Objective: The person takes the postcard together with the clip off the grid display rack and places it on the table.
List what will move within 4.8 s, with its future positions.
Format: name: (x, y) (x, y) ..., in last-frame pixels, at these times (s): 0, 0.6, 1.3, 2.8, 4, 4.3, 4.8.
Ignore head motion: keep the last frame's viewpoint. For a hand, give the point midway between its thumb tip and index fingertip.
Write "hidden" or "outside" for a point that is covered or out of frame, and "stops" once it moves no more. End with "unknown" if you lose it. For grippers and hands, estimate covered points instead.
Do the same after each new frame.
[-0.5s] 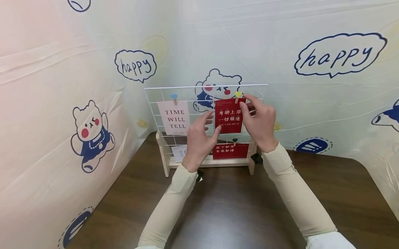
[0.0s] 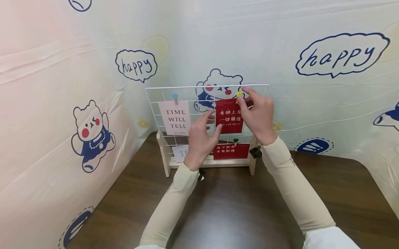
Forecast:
red postcard reading YOU CAN DO IT: (229, 116) (230, 117) (230, 117) (232, 123) (232, 149) (233, 154) (232, 160)
yellow heart clip: (239, 97) (238, 96) (238, 97) (255, 110) (273, 127) (275, 132) (279, 143)
left hand: (213, 117) (213, 114) (211, 111) (213, 118) (212, 143) (214, 147) (213, 153)
right hand: (234, 91) (232, 91) (232, 92) (250, 105) (267, 125) (270, 131) (274, 141)

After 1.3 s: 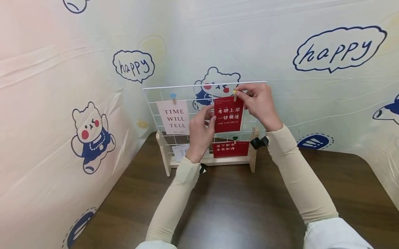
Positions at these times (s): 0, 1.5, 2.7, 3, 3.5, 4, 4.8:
red postcard reading YOU CAN DO IT: (228, 115) (231, 121) (231, 147) (232, 151) (231, 157) (230, 163) (230, 173)
yellow heart clip: (236, 95) (253, 107) (271, 124) (274, 129) (278, 139) (285, 149) (292, 157)
left hand: (209, 110) (211, 117) (211, 142) (213, 146) (212, 151) (211, 158) (212, 166)
right hand: (229, 91) (248, 103) (265, 122) (268, 128) (273, 138) (280, 147) (289, 155)

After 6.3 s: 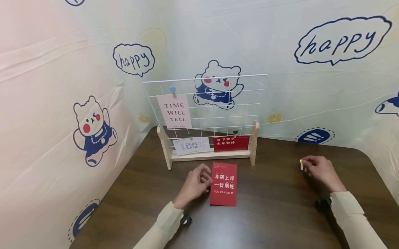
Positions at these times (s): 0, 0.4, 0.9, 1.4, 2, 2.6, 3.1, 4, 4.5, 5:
red postcard reading YOU CAN DO IT: (224, 184) (222, 187) (221, 188) (219, 190) stops
left hand: (206, 178) (205, 181) (204, 182) (201, 184) (200, 185) (200, 186) (198, 180) (175, 146) (166, 135) (163, 128)
right hand: (297, 163) (299, 164) (300, 166) (302, 166) (301, 166) (301, 167) (293, 152) (263, 131) (241, 127) (231, 123)

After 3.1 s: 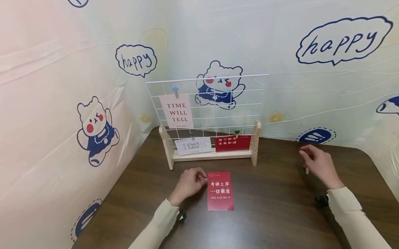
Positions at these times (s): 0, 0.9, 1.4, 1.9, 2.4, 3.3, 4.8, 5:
left hand: (200, 180) (177, 146) (169, 135) (165, 128) (163, 122) (162, 117) stops
right hand: (295, 152) (265, 131) (243, 127) (233, 123) (219, 118) (199, 110) (170, 98) (167, 96)

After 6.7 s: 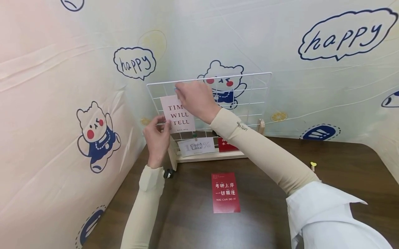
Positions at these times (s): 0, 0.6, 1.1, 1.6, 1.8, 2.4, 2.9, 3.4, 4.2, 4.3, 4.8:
pale pink TIME WILL TELL postcard: (178, 114) (178, 114) (179, 114) (182, 114) (183, 116) (190, 122) (196, 124) (207, 129) (219, 137) (220, 137) (227, 140)
blue heart clip: (176, 92) (177, 92) (179, 89) (199, 93) (205, 94) (219, 98) (228, 102) (236, 107) (252, 115) (255, 117) (273, 122)
left hand: (161, 119) (161, 119) (164, 119) (166, 120) (168, 122) (176, 129) (181, 131) (191, 135) (202, 142) (204, 142) (210, 145)
right hand: (170, 90) (169, 89) (173, 85) (194, 89) (200, 91) (213, 97) (222, 100) (230, 104) (248, 113) (251, 114) (268, 119)

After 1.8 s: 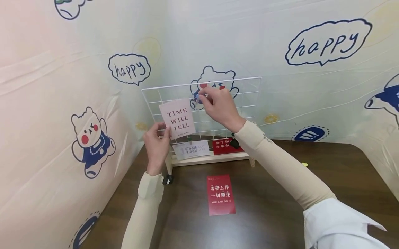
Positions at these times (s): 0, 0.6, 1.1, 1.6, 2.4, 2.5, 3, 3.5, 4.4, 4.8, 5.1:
pale pink TIME WILL TELL postcard: (178, 119) (185, 125) (190, 127) (201, 132) (212, 139) (214, 139) (221, 142) (227, 149) (235, 156) (237, 157) (239, 161)
blue heart clip: (198, 98) (211, 101) (221, 106) (228, 110) (244, 118) (247, 119) (264, 124) (274, 129) (288, 137) (293, 142) (299, 146)
left hand: (163, 126) (170, 132) (175, 134) (185, 138) (197, 144) (198, 145) (204, 148) (211, 153) (219, 160) (221, 162) (223, 163)
right hand: (193, 95) (206, 101) (215, 103) (223, 107) (240, 115) (243, 117) (259, 121) (270, 126) (285, 135) (290, 140) (296, 143)

